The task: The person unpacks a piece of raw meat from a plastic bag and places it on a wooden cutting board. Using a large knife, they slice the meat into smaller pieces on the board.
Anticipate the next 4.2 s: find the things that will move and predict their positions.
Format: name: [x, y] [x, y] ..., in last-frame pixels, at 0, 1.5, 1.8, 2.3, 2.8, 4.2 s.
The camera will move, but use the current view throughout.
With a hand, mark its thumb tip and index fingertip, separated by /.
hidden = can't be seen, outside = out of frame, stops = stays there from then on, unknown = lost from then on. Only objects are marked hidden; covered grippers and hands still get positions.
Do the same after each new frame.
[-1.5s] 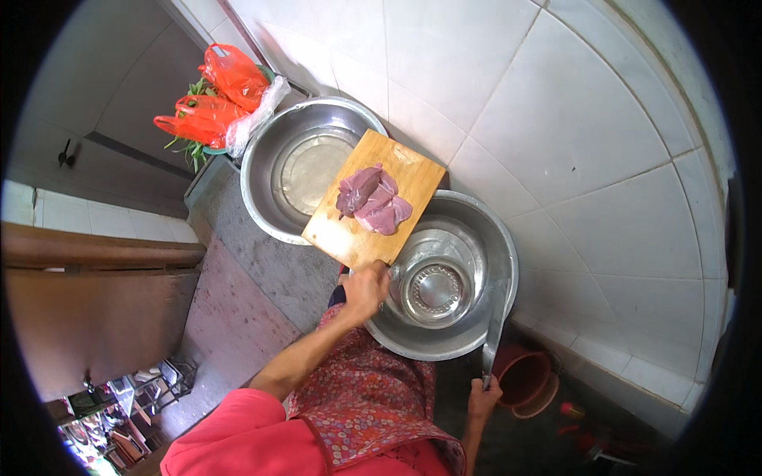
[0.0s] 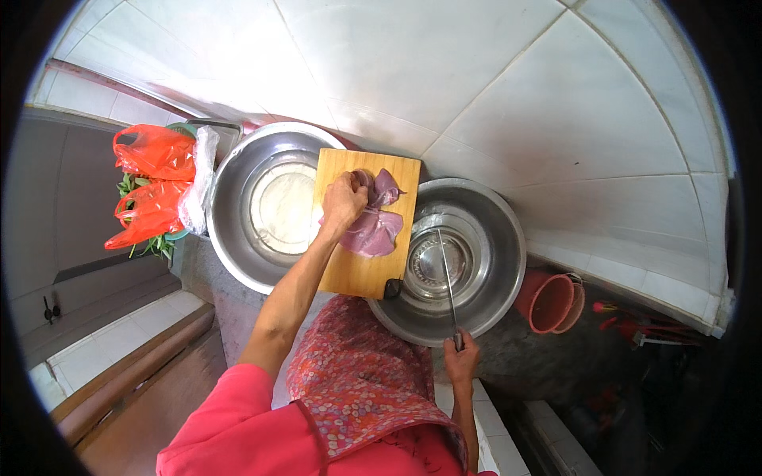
large steel cleaver: [449, 286] [422, 263] [408, 264] [403, 258] [408, 263] [405, 241]
large pink slab of raw meat: [370, 232] [344, 240] [343, 244] [335, 242] stops
small dark red piece of meat: [361, 182] [359, 184] [359, 184] [363, 186] [371, 188] [376, 217]
left hand: [359, 188]/[355, 181] [348, 255]/[342, 248] [346, 269]/[343, 266] [357, 193]/[363, 170] [372, 198]/[373, 188] [374, 218]/[373, 207]
right hand: [447, 339]/[454, 330] [428, 310]/[434, 303] [420, 311]/[430, 303] [420, 309]/[424, 300] [419, 314]/[423, 306] [431, 288]/[437, 277]

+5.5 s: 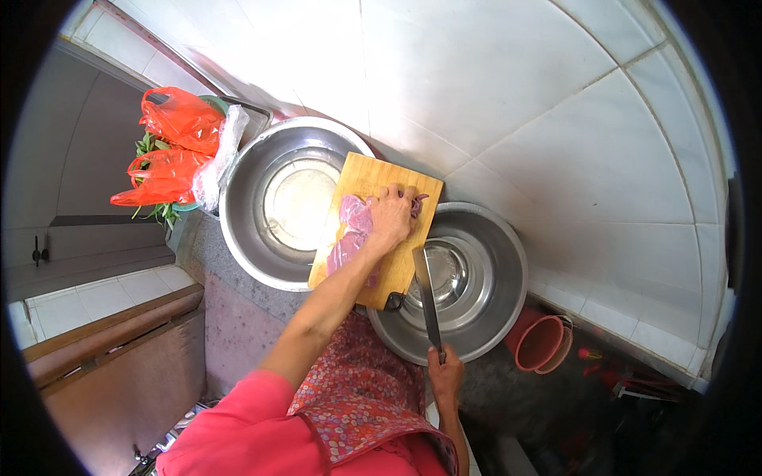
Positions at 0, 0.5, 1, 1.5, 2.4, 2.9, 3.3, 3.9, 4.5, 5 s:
large steel cleaver: [426, 300] [426, 301] [422, 288] [420, 286] [411, 255] [415, 257] [402, 222] [415, 259] [425, 233] [414, 259]
small dark red piece of meat: hidden [385, 228] [389, 227] [406, 222] [398, 214] [401, 216] stops
dark red triangular piece of meat: [413, 203] [366, 173] stops
left hand: [406, 213]/[408, 193] [370, 176]/[363, 167] [386, 231]/[383, 218] [402, 231]/[402, 220] [396, 235]/[405, 221] [395, 236]/[408, 222] [395, 233]/[408, 220] [396, 237]/[406, 224] stops
right hand: [432, 347]/[436, 348] [434, 348]/[439, 342] [429, 338]/[432, 340] [425, 338]/[426, 337] [426, 314]/[433, 300] [430, 314]/[437, 302] [420, 278]/[424, 271] [431, 315]/[435, 304] [432, 289]/[433, 282] [432, 318]/[436, 305]

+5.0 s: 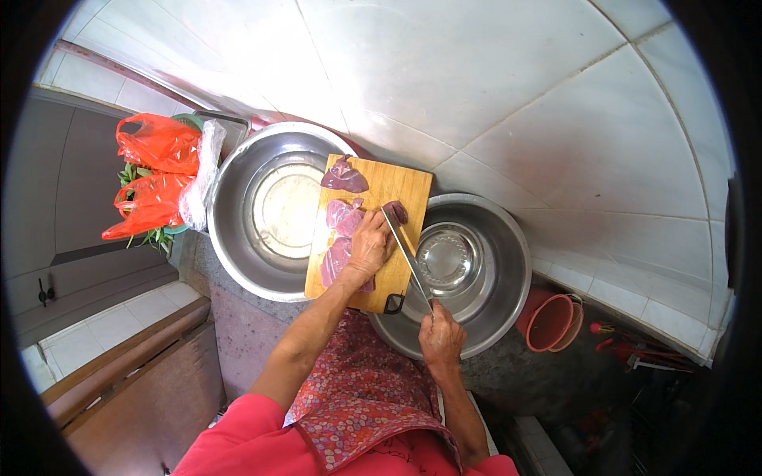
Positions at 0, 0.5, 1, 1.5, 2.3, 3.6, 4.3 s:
large steel cleaver: [407, 256] [400, 220] [408, 257] [411, 235] [403, 241] [391, 249] [460, 297]
left hand: [391, 236]/[397, 220] [389, 233]/[392, 222] [387, 235]/[392, 224] [380, 240]/[388, 228] [377, 243]/[384, 233] [376, 245]/[380, 236] [394, 226]/[391, 212]
right hand: [430, 315]/[434, 301] [418, 276]/[420, 267] [429, 313]/[432, 300] [425, 293]/[427, 282] [425, 296]/[426, 284] [415, 298]/[417, 286] [454, 344]/[452, 345]

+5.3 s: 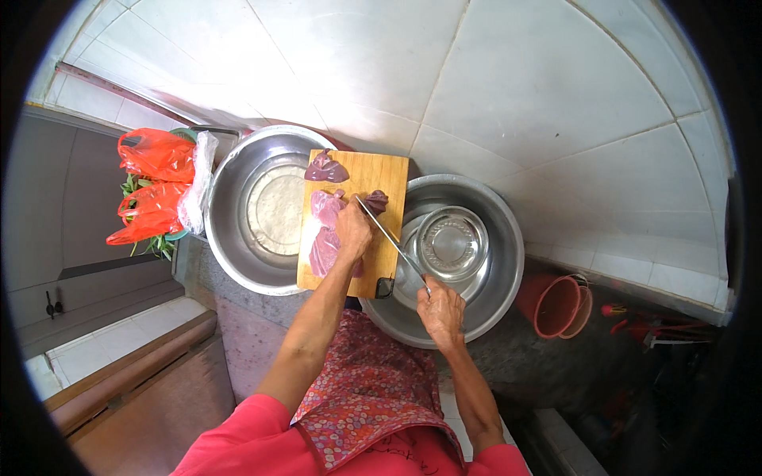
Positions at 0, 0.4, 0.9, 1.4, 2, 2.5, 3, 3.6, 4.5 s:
large steel cleaver: [392, 243] [404, 236] [395, 239] [396, 251] [426, 317] [453, 338] [445, 319] [417, 298] [422, 293]
large pink slab of raw meat: [326, 234] [326, 234] [326, 234] [326, 234] [326, 234] [326, 234] [326, 234] [345, 237] [359, 236]
small dark red piece of meat: [373, 202] [372, 202] [374, 203] [373, 204] [376, 201] [460, 236] [452, 265] stops
left hand: [364, 211]/[361, 202] [371, 213]/[363, 208] [364, 218]/[361, 211] [359, 212]/[355, 210] [374, 204]/[372, 197] [454, 240]/[457, 234] [336, 245]/[318, 234] [349, 247]/[348, 232] [349, 273]/[347, 258]
right hand: [423, 290]/[427, 277] [435, 283]/[436, 279] [428, 284]/[427, 274] [428, 300]/[431, 292] [440, 364]/[441, 358] [452, 381]/[452, 383] [449, 365]/[450, 363] [435, 346]/[437, 335] [436, 341]/[439, 331]

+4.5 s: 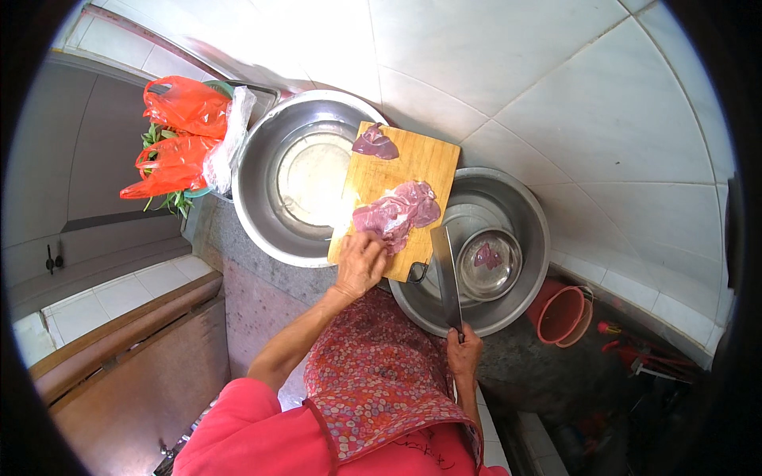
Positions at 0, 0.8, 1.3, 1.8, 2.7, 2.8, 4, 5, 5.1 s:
large steel cleaver: [446, 280] [446, 281] [449, 277] [452, 275] [439, 259] [441, 260] [448, 263] [452, 243] [452, 244]
large pink slab of raw meat: [395, 215] [397, 221] [394, 221] [384, 209] [375, 211] [377, 212] [362, 212] [377, 231] [376, 237]
left hand: [380, 252]/[381, 236] [410, 222]/[409, 199] [378, 218]/[388, 198] [368, 225]/[369, 215] [388, 232]/[390, 187] [388, 231]/[391, 186] [355, 227]/[335, 217] [394, 207]/[396, 195] [401, 219]/[406, 207]
right hand: [453, 329]/[456, 319] [450, 332]/[453, 323] [454, 328]/[456, 321] [455, 326]/[458, 319] [448, 310]/[452, 302] [446, 311]/[450, 305] [450, 315]/[452, 311] [460, 293]/[462, 288] [460, 292]/[461, 288]

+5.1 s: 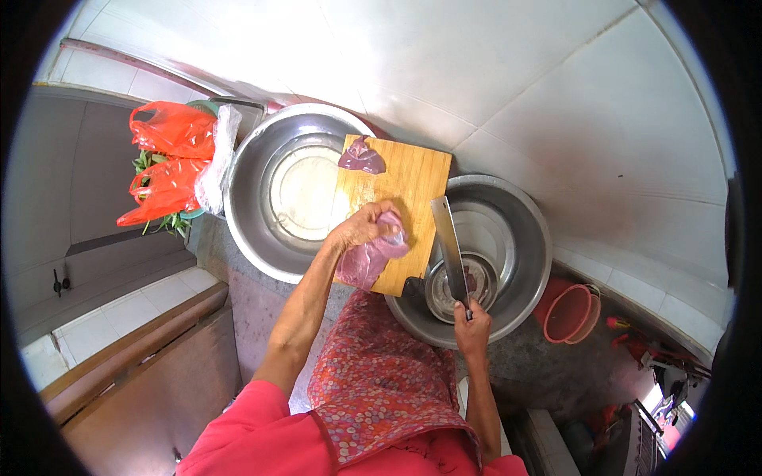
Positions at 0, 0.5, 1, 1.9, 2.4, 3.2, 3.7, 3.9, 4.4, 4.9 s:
large steel cleaver: [450, 253] [449, 235] [447, 229] [421, 245] [414, 248] [406, 225] [413, 243] [414, 244] [404, 214] [422, 243]
left hand: [395, 232]/[401, 218] [406, 240]/[391, 213] [393, 240]/[399, 217] [398, 227]/[396, 221] [398, 227]/[399, 211] [395, 222]/[396, 208] [401, 221]/[397, 210] [404, 226]/[400, 212] [397, 216]/[395, 207] [388, 216]/[388, 210]
right hand: [459, 303]/[461, 299] [460, 287]/[460, 285] [468, 279]/[467, 267] [439, 300]/[442, 282] [438, 307]/[444, 286] [432, 277]/[431, 267] [445, 296]/[447, 280] [443, 299]/[445, 284] [430, 271]/[430, 261] [450, 290]/[452, 278]

